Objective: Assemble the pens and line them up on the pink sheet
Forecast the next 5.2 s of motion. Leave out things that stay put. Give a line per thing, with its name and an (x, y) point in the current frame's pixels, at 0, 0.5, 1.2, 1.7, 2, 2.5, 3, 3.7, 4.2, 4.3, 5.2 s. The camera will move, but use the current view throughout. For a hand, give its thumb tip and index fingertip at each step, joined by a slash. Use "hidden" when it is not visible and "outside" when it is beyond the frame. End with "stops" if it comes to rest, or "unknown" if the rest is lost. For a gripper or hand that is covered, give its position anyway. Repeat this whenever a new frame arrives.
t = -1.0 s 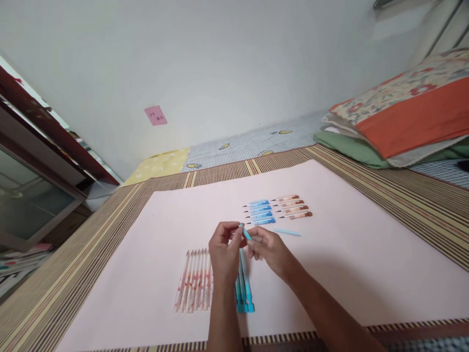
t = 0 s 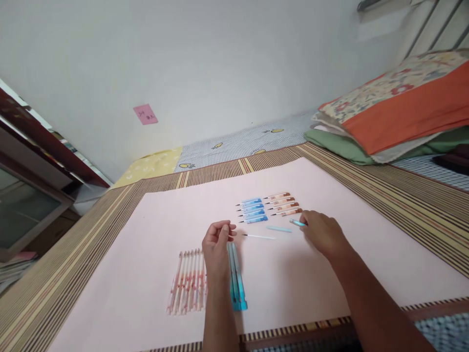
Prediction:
pale aqua pen front section: (279, 229) (277, 228) (239, 230) (234, 226) (229, 226) (219, 240) (221, 240) (216, 246) (212, 245) (212, 244) (213, 238)
white pen refill with dark tip: (259, 237) (259, 237) (259, 237) (259, 237) (259, 237) (259, 237) (259, 237) (255, 237) (254, 232) (252, 234) (248, 238)
left hand: (227, 224)/(228, 223) (229, 225)/(230, 224) (240, 227)/(238, 225) (231, 226)/(227, 225) (227, 227)/(225, 226) (221, 234)/(217, 230) (242, 230)/(238, 232) (235, 228)/(234, 228) (229, 227)/(227, 227) (229, 226)/(228, 227) (236, 225)/(236, 223)
right hand: (308, 226)/(304, 228) (287, 230)/(285, 233) (252, 231)/(250, 231) (291, 266)/(288, 266) (286, 260)/(281, 263) (280, 268)/(278, 266) (265, 256)/(263, 258) (267, 236)/(264, 241) (260, 235)/(263, 238) (260, 237)/(262, 240) (249, 241)/(249, 247)

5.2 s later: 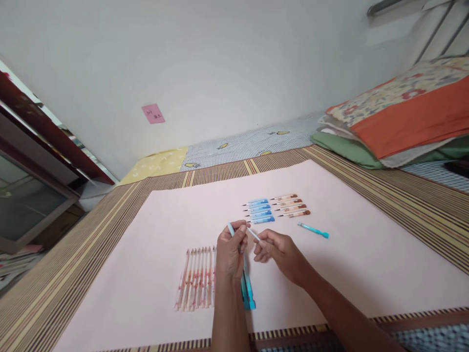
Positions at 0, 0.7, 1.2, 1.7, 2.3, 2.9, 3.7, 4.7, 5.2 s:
teal pen barrel with shaped end: (314, 230) (314, 230) (314, 230) (314, 230) (306, 226) (298, 213) (293, 223) (287, 227) (295, 223)
pale aqua pen front section: (233, 233) (229, 230) (235, 230) (251, 232) (252, 223) (255, 221) (260, 228) (259, 233) (262, 231)
white pen refill with dark tip: (257, 238) (255, 242) (258, 241) (267, 232) (258, 216) (262, 215) (270, 225) hidden hidden
left hand: (245, 224)/(245, 222) (217, 221)/(227, 224) (224, 220)/(232, 224) (256, 226)/(255, 229) (246, 226)/(248, 229) (249, 226)/(248, 229) (252, 226)/(250, 232) (259, 226)/(255, 237) (267, 233)/(261, 221)
right hand: (258, 241)/(257, 247) (261, 246)/(262, 256) (266, 244)/(267, 252) (272, 233)/(264, 224) (306, 215)/(299, 213) (301, 215)/(299, 215) (289, 223)/(286, 222) (273, 231)/(271, 227) (277, 222)/(284, 238)

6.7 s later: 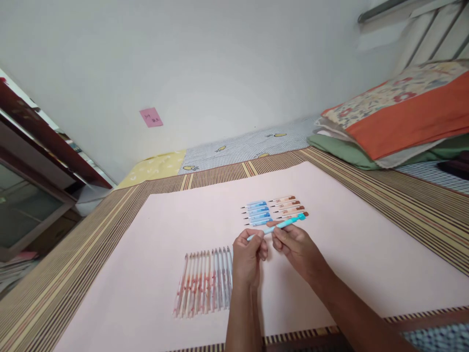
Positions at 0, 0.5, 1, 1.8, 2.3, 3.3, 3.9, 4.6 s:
teal pen barrel with shaped end: (289, 222) (290, 223) (281, 227) (261, 236) (261, 262) (258, 286) (253, 290) (252, 288)
pale aqua pen front section: (262, 233) (257, 230) (250, 231) (239, 231) (246, 238) (250, 262) stops
left hand: (263, 230)/(261, 236) (263, 229)/(260, 229) (255, 230)/(253, 228) (233, 225)/(237, 228) (246, 226)/(245, 233) outside outside outside
right hand: (274, 227)/(269, 225) (274, 225)/(268, 225) (266, 227)/(262, 230) (276, 228)/(254, 233) (254, 257)/(256, 259) (260, 273)/(254, 267) (261, 306)/(256, 307) (254, 306)/(251, 302)

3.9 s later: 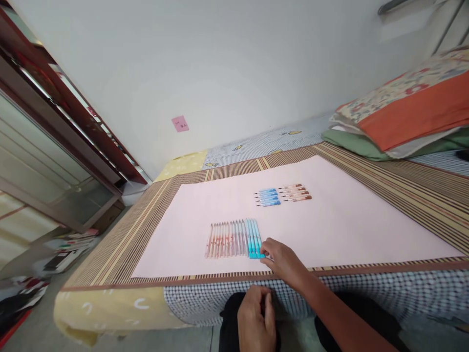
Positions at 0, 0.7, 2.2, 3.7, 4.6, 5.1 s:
left hand: (265, 295)/(272, 298) (267, 295)/(274, 300) (267, 296)/(275, 301) (275, 286)/(267, 256) stops
right hand: (267, 258)/(263, 257) (262, 257)/(260, 254) (275, 248)/(266, 246) (267, 253)/(253, 250) (269, 253)/(258, 254) (268, 252)/(257, 253)

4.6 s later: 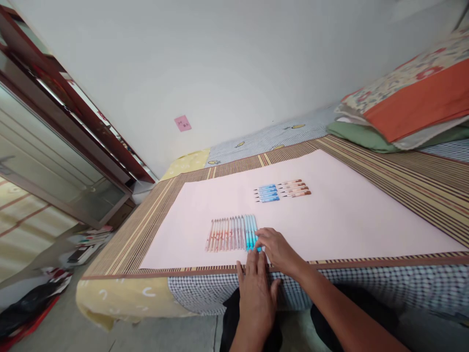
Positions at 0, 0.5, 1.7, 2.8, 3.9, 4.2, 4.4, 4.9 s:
left hand: (270, 278)/(266, 252) (269, 278)/(265, 252) (269, 279)/(265, 253) (273, 279)/(265, 252) (273, 278)/(264, 250) (269, 274)/(264, 251) (271, 277)/(272, 258) (274, 279)/(282, 290)
right hand: (266, 247)/(255, 248) (265, 246)/(255, 248) (262, 247)/(252, 247) (268, 246)/(260, 248) (269, 246)/(260, 248) (271, 240)/(262, 239) (269, 229)/(265, 231) (282, 216)/(288, 234)

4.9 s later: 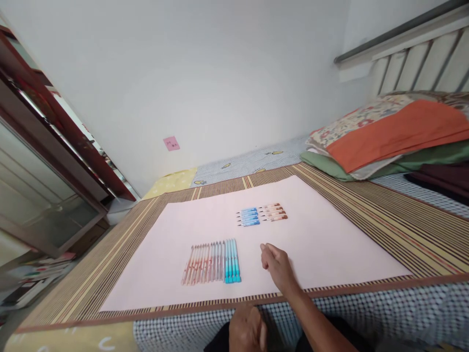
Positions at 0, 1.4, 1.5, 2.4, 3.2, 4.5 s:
blue pen cap: (254, 223) (249, 225) (251, 233) (259, 243) stops
light blue pen barrel: (247, 225) hidden hidden (254, 223) (222, 227) (235, 225)
left hand: (253, 316)/(261, 329) (216, 228)/(215, 230) (218, 228)/(217, 231) (226, 228)/(226, 229) (219, 228)/(221, 229) (230, 226)/(229, 224)
right hand: (261, 244)/(267, 262) (255, 225)/(251, 228) (255, 225)/(254, 230) (260, 225)/(256, 224) (259, 231)/(257, 234) (242, 218)/(242, 222)

